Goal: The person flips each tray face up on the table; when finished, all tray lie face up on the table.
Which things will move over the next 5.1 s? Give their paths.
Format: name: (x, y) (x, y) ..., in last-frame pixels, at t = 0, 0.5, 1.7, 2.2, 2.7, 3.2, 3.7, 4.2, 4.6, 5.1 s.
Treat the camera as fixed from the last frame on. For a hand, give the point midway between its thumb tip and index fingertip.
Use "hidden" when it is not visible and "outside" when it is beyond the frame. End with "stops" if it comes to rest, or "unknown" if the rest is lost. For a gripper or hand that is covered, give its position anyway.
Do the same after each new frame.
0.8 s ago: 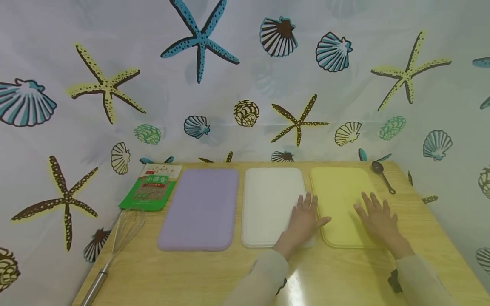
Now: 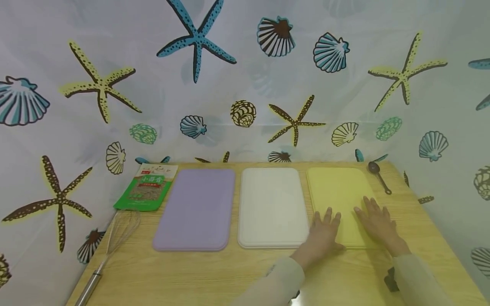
yellow plastic tray: (343, 204) (343, 204) (343, 204) (347, 206) (351, 203) (352, 200) (352, 196) (352, 192) stops
right hand: (336, 198) (339, 199) (346, 200) (356, 202) (358, 193) (358, 187) (356, 180) (353, 176) (351, 171) (345, 167)

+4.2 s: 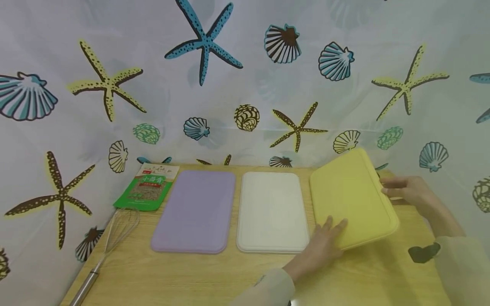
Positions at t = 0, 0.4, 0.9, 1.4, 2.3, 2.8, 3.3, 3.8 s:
yellow plastic tray: (352, 199) (352, 197) (353, 196) (352, 194) (345, 189) (342, 188) (337, 187) (334, 188)
left hand: (321, 228) (322, 227) (325, 224) (331, 221) (334, 211) (333, 209) (328, 206) (324, 206)
right hand: (354, 182) (353, 178) (346, 174) (342, 171) (327, 171) (323, 171) (316, 173) (312, 174)

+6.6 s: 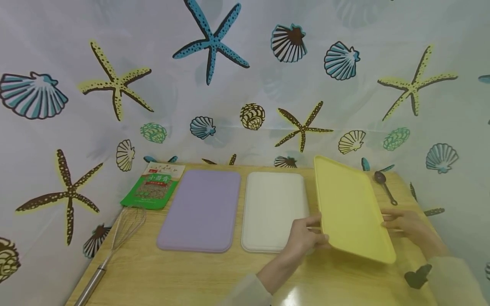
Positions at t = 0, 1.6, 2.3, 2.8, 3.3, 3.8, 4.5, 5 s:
yellow plastic tray: (349, 207) (355, 216) stops
left hand: (304, 219) (305, 235) unknown

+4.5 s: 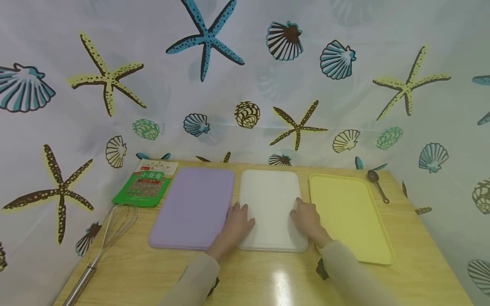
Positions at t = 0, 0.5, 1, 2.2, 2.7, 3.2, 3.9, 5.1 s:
white plastic tray: (270, 208) (271, 209) (271, 204) (275, 211) (274, 206) (274, 203) (277, 199) (281, 195)
left hand: (238, 206) (237, 208) (235, 203) (247, 232) (244, 230) (244, 229) (251, 229) (263, 215)
right hand: (278, 199) (280, 200) (284, 195) (286, 196) (284, 191) (284, 185) (280, 174) (273, 166)

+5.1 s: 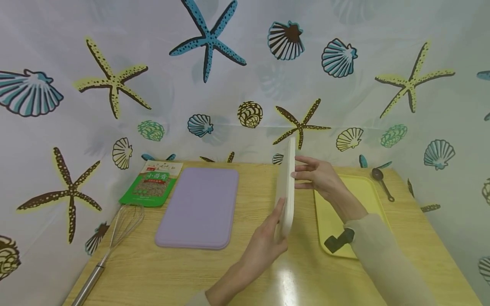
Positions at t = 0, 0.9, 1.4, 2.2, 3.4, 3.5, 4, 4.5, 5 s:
white plastic tray: (285, 191) (278, 191) (274, 193) (268, 196) (274, 203) (275, 204) (276, 205) (275, 208) (278, 209)
left hand: (267, 212) (267, 208) (258, 207) (242, 198) (227, 214) (227, 216) (227, 222) stops
right hand: (276, 164) (266, 164) (273, 181) (269, 203) (289, 201) (290, 201) (289, 198) (288, 201) (292, 203)

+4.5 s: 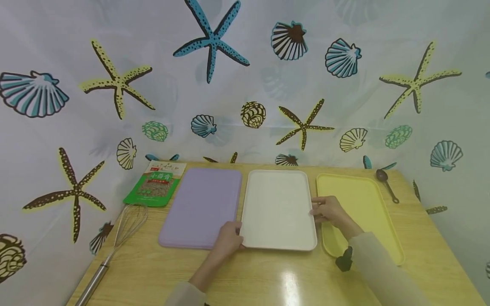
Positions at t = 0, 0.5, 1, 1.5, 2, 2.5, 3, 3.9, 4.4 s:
left hand: (231, 227) (230, 225) (233, 224) (230, 222) (192, 208) (171, 209) (171, 212) stops
right hand: (291, 202) (294, 204) (297, 208) (295, 201) (280, 195) (248, 191) (221, 198) (213, 208) (217, 202)

